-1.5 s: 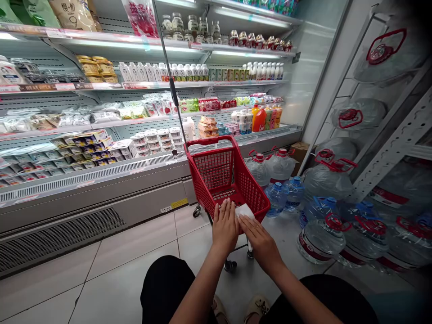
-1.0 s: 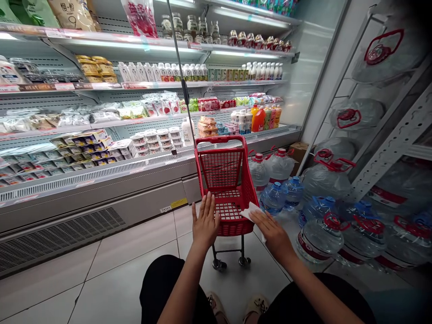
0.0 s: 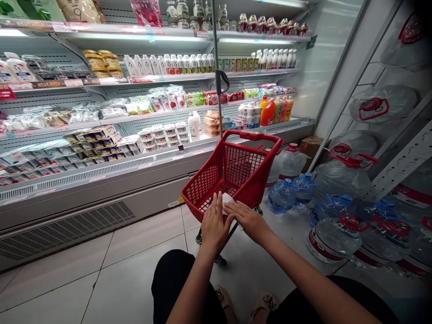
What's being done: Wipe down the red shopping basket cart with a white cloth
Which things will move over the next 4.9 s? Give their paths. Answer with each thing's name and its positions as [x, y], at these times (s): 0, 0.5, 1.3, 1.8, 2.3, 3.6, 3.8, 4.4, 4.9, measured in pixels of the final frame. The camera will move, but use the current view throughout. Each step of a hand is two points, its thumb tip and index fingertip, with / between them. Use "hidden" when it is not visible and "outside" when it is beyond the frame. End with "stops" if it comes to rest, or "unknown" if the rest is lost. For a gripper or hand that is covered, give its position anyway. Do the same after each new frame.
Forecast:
white cloth: [227, 202] [238, 188] [270, 171] [257, 175] [233, 194] [247, 177] [241, 184] [255, 187] [256, 207]
left hand: [234, 214]/[221, 194] [220, 205]/[207, 189] [225, 209]/[218, 190] [233, 215]/[226, 194] [237, 215]/[229, 193] [220, 223]/[217, 196] [226, 221]/[220, 195] [221, 214]/[221, 192] [225, 212]/[222, 191]
right hand: [238, 215]/[223, 207] [250, 198]/[234, 188] [281, 191]/[265, 174] [271, 190]/[254, 178] [244, 209]/[229, 198] [259, 192]/[244, 177] [252, 199]/[237, 183] [272, 205]/[251, 188] [275, 238]/[257, 213]

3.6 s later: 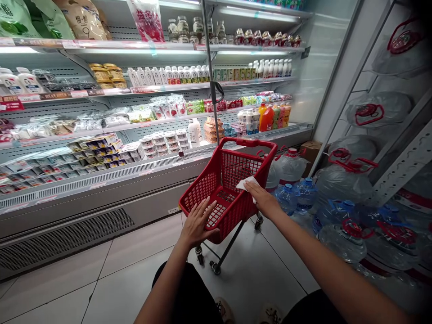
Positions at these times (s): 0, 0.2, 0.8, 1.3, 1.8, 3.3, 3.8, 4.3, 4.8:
red shopping basket cart: [228, 190] [227, 190] [233, 190] [234, 189] [239, 186] [242, 196] [243, 198] stops
white cloth: [246, 184] [241, 190] [254, 193] [256, 214] [253, 225] [260, 208] [260, 204] [228, 200] [285, 206]
left hand: [220, 231]/[217, 203] [226, 229]/[220, 202] [221, 221]/[220, 199] [225, 219]/[222, 198] [241, 228]/[246, 207] [249, 218]/[248, 197] [230, 203]/[228, 188] [219, 206]/[224, 185] [223, 210]/[231, 191]
right hand: [259, 198]/[243, 184] [253, 206]/[237, 190] [272, 212]/[251, 194] [276, 246]/[257, 220] [263, 244]/[243, 221] [271, 230]/[258, 204] [264, 216]/[257, 197] [235, 210]/[224, 192] [286, 213]/[281, 198]

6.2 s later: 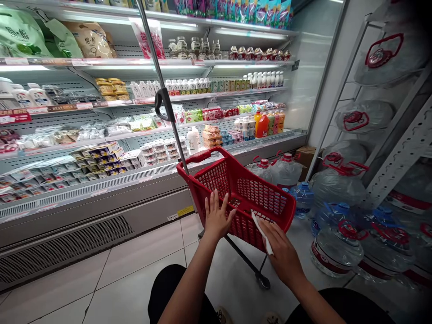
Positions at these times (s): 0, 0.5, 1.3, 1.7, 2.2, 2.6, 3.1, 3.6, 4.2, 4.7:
red shopping basket cart: [238, 195] [236, 204] [234, 201] [233, 201] [232, 199] [230, 195] [226, 200] [230, 202] stops
white cloth: [261, 230] [263, 241] [245, 244] [249, 212] [246, 210] [228, 214] [256, 186] [251, 194] [262, 192] [298, 191]
left hand: [234, 210]/[228, 194] [235, 229]/[226, 209] [233, 232]/[228, 211] [216, 223]/[210, 205] [227, 237]/[221, 214] [215, 228]/[213, 209] [203, 220]/[196, 203] [229, 221]/[227, 203] [233, 215]/[227, 197] [229, 220]/[227, 201]
right hand: [274, 246]/[258, 220] [284, 261]/[259, 243] [264, 258]/[240, 248] [267, 223]/[247, 211] [261, 226]/[241, 216] [238, 230]/[221, 218] [264, 200]/[248, 187] [263, 211]/[243, 196] [272, 211]/[250, 194] [303, 206]/[288, 190]

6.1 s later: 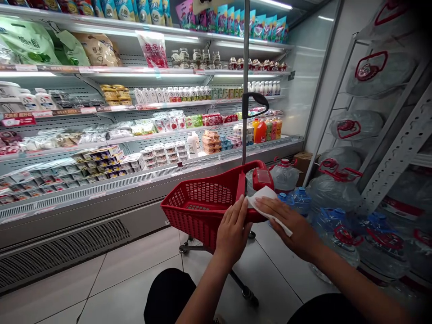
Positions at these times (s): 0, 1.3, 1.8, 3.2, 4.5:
red shopping basket cart: [217, 208] [233, 198] [239, 198] [228, 203] [224, 196]
white cloth: [265, 201] [245, 199] [264, 196] [246, 209] [246, 230]
left hand: [249, 221]/[248, 199] [222, 224]/[219, 208] [217, 236]/[218, 217] [223, 244]/[215, 211] [237, 233]/[237, 209]
right hand: [270, 220]/[256, 202] [242, 210]/[236, 199] [263, 207]/[256, 195] [245, 221]/[238, 208] [243, 249]/[238, 228]

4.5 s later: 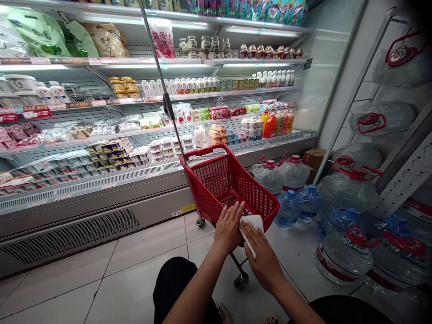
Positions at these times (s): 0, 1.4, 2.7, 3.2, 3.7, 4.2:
red shopping basket cart: [230, 191] [234, 196] [242, 199] [245, 198] [240, 197] [241, 196]
white cloth: [252, 226] [269, 204] [245, 204] [240, 204] [283, 208] [242, 207]
left hand: [243, 228]/[243, 204] [218, 202]/[217, 188] [220, 207]/[227, 190] [226, 211]/[229, 192] [221, 211]/[225, 192] [225, 210]/[229, 193]
right hand: [249, 244]/[243, 224] [261, 210]/[258, 195] [246, 209]/[238, 195] [239, 209]/[233, 194] [277, 213]/[273, 198] [240, 211]/[235, 195]

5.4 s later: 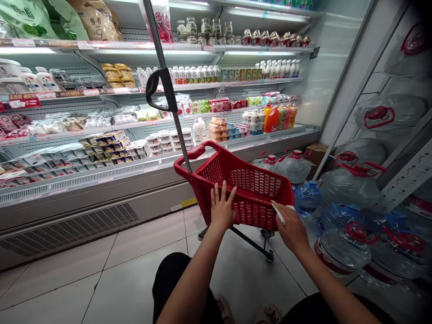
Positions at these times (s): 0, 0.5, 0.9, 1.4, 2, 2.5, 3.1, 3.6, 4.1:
white cloth: [280, 212] [260, 222] [278, 222] [280, 214] [254, 221] [246, 226] [226, 218] [225, 203] [237, 197]
left hand: [232, 210]/[236, 187] [239, 204]/[228, 189] [237, 205]/[231, 191] [237, 213]/[238, 195] [232, 215]/[225, 196] [239, 222]/[229, 201] [210, 213]/[202, 197] [211, 214]/[202, 197] [217, 214]/[208, 197]
right hand: [278, 214]/[273, 201] [262, 245]/[250, 219] [276, 239]/[268, 219] [277, 229]/[268, 213] [257, 238]/[242, 221] [251, 247]/[233, 228] [235, 238]/[219, 221] [228, 218]/[218, 204] [237, 211]/[229, 196]

